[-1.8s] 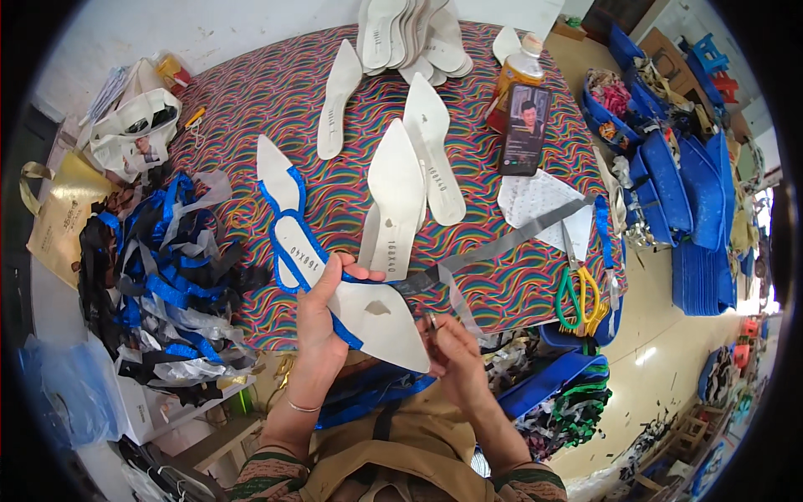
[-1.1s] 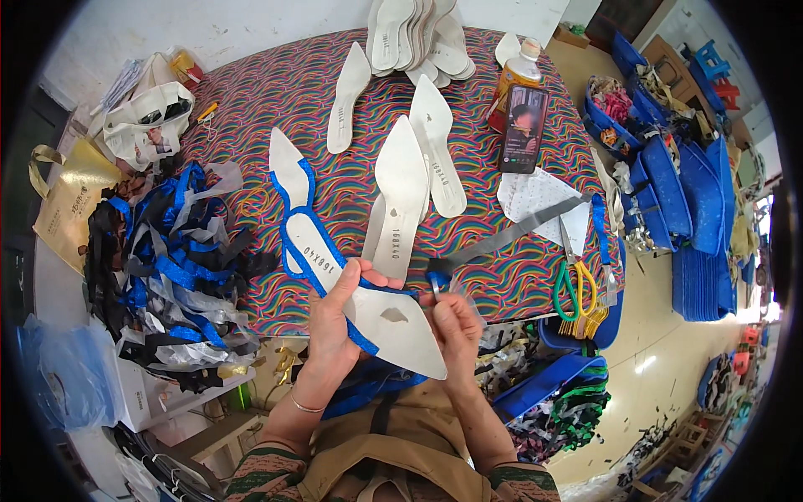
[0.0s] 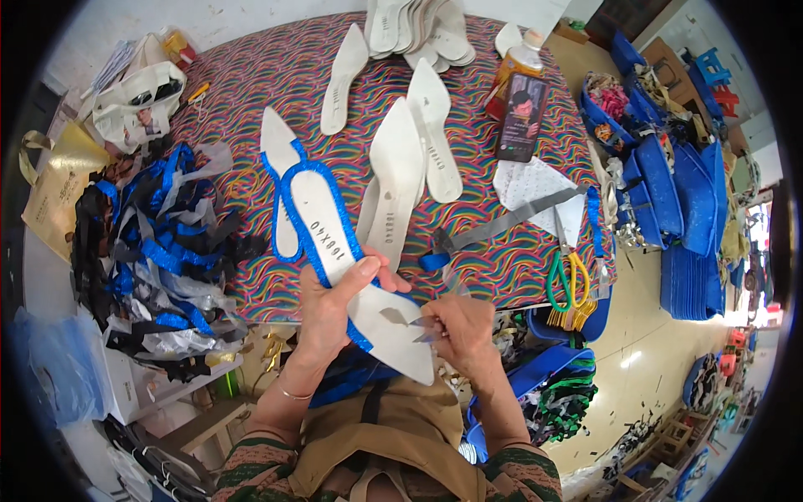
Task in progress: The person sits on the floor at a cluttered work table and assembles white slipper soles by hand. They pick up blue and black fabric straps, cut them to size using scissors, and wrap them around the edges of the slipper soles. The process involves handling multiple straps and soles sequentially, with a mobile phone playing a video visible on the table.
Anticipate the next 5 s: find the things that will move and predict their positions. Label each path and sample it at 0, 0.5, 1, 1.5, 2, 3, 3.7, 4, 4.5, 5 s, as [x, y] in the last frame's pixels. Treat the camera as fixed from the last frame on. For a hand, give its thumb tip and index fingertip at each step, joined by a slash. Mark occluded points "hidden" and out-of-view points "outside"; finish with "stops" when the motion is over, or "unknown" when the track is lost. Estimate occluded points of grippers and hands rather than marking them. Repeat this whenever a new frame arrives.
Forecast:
white pointed sole with blue trim: [354, 276] [341, 271] [349, 279] [360, 284] [378, 289] [386, 301] [409, 325] [404, 319] [410, 323] [396, 335]
small thread snips: [427, 329] [439, 319] [431, 338] [434, 322] [423, 304] [450, 333] [486, 260] [485, 267] [483, 241] [474, 261]
left hand: [375, 262]/[381, 258] [367, 261]/[374, 256] [374, 267]/[382, 263] [385, 282]/[394, 283] [403, 289]/[412, 281] [414, 299]/[411, 295] [429, 336]/[422, 324] [427, 325]/[423, 317] [399, 296]/[447, 303] [375, 311]/[389, 277]
right hand: [430, 320]/[429, 314] [424, 319]/[428, 295] [435, 331]/[427, 319] [406, 321]/[428, 333] [401, 316]/[418, 325] [415, 331]/[418, 329] [452, 260]/[456, 267] [455, 266]/[444, 261] [448, 241]/[450, 242] [445, 260]/[452, 279]

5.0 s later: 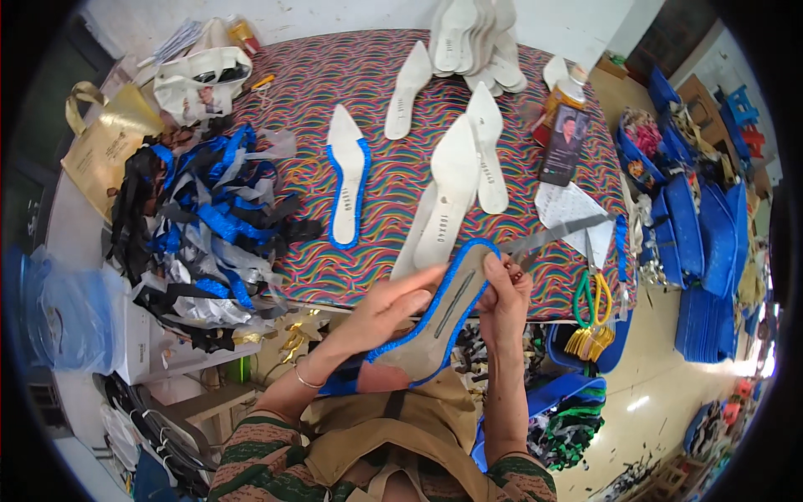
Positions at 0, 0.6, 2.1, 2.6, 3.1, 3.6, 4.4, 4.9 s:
white pointed sole with blue trim: [442, 320] [350, 173] stops
long blue and black fabric strap: [552, 233] [552, 233] [496, 296] [523, 316] [464, 295] [486, 298] [470, 294] [500, 344]
small thread snips: [517, 261] [543, 280] hidden [489, 335] [523, 352] [530, 351] [537, 361] [543, 340]
left hand: [426, 296]/[441, 268] [342, 192]/[324, 168] [363, 210]/[380, 209] [478, 238]/[507, 209] [313, 152]/[332, 130] [316, 155]/[336, 140] [324, 170]/[339, 161] [462, 262]/[472, 235]
right hand: [492, 258]/[496, 275] [522, 271]/[510, 278] [569, 458]/[563, 462] [465, 333]/[462, 320] [492, 363]/[501, 340] [502, 354]/[516, 337] [527, 362]/[531, 361] [567, 402]/[577, 398]

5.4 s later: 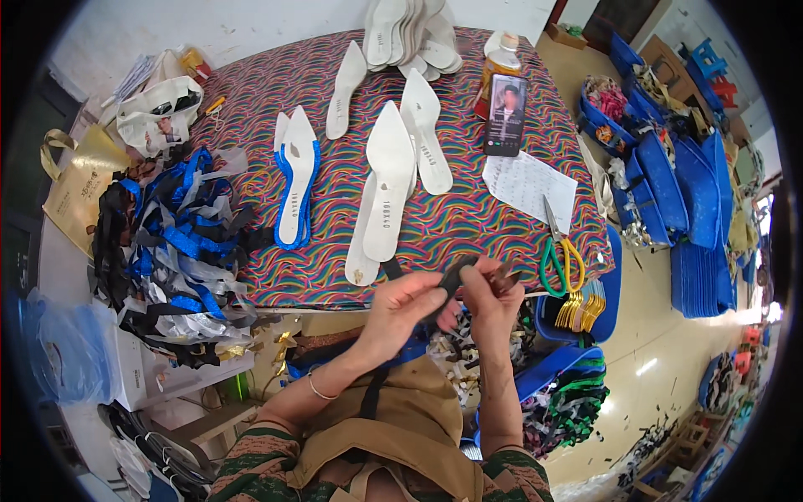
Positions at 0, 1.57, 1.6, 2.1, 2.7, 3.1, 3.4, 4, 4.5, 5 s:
white pointed sole marked 168X40: [389, 181] [359, 289] [363, 294] [374, 323] [376, 325] [369, 300] [369, 295] [356, 254] [366, 260] [384, 280]
long blue and black fabric strap: [449, 284] [470, 291] [462, 293] [421, 300] [416, 312] [411, 295] [409, 293] [397, 266] [406, 267] [413, 291]
small thread snips: [504, 279] [519, 304] [511, 302] [465, 312] [475, 284] [439, 321] [434, 343] [442, 308] [449, 273] [438, 281]
left hand: [434, 289]/[447, 277] [364, 262]/[376, 258] [369, 270]/[382, 266] [388, 304]/[397, 298] [397, 304]/[406, 297] [382, 260]/[401, 256] [381, 254]/[401, 249] [379, 277]/[404, 279] [406, 312]/[411, 307] [412, 323]/[418, 313]
right hand: [467, 274]/[467, 262] [468, 298]/[472, 288] [465, 295]/[468, 287] [430, 304]/[428, 291] [424, 298]/[427, 303] [416, 315]/[407, 302] [408, 332]/[401, 318] [401, 317]/[398, 303] [400, 282]/[408, 278] [409, 283]/[414, 279]

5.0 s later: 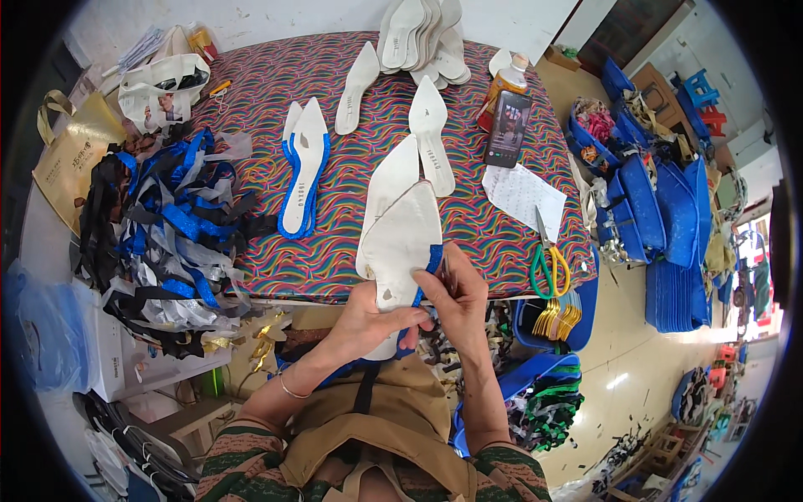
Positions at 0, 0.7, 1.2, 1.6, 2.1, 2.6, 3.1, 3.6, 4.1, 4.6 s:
white pointed sole marked 168X40: [399, 270] [401, 262] [334, 223] [348, 246] [385, 296] [349, 283] [390, 338] [405, 332] [415, 329] [391, 285]
long blue and black fabric strap: [424, 282] [430, 278] [399, 290] [394, 259] [410, 291] [389, 288] [412, 293] [396, 243] [416, 222] [427, 306]
small thread snips: [448, 274] [462, 278] [416, 362] [424, 342] [436, 313] [449, 279] [517, 325] [456, 349] [459, 344] [462, 339]
left hand: [422, 313]/[426, 304] [437, 299]/[439, 289] [370, 222]/[381, 227] [414, 268]/[422, 262] [408, 322]/[403, 286] [340, 287]/[362, 267] [418, 338]/[422, 323] [419, 292]/[435, 283] [440, 296]/[454, 254] [416, 292]/[432, 278]
right hand: [420, 274]/[426, 270] [430, 280]/[431, 257] [416, 339]/[415, 320] [433, 310]/[437, 300] [431, 304]/[429, 288] [424, 309]/[423, 291] [465, 332]/[470, 321] [419, 347]/[416, 338] [423, 331]/[431, 330] [454, 324]/[453, 301]

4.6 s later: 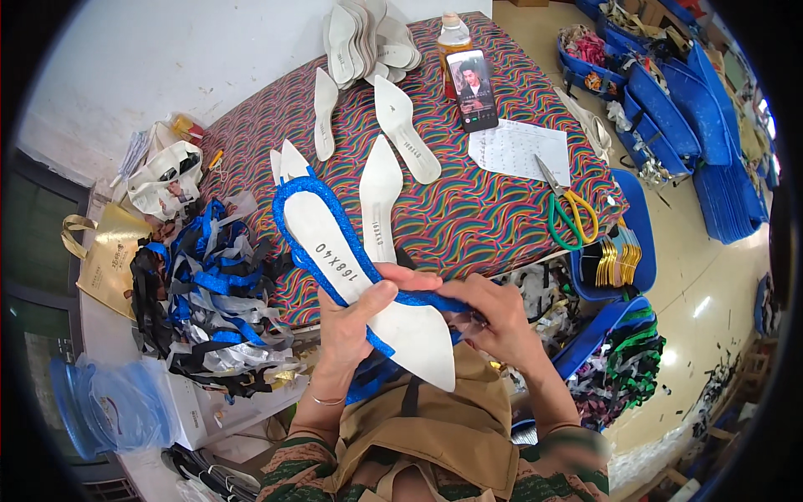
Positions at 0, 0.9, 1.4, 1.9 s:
white pointed sole marked 168X40: [364, 289] [353, 242] [351, 255] [357, 272]
long blue and black fabric strap: [414, 299] [460, 192] [410, 221] [419, 223]
small thread snips: [467, 323] [622, 100] [403, 256] [397, 257]
left hand: [390, 289]/[405, 271] [342, 216]/[351, 217] [329, 224]/[339, 224] [335, 239]/[345, 236]
right hand: [459, 309]/[442, 287] [612, 116]/[618, 117] [417, 257]/[393, 270] [408, 260]/[397, 268]

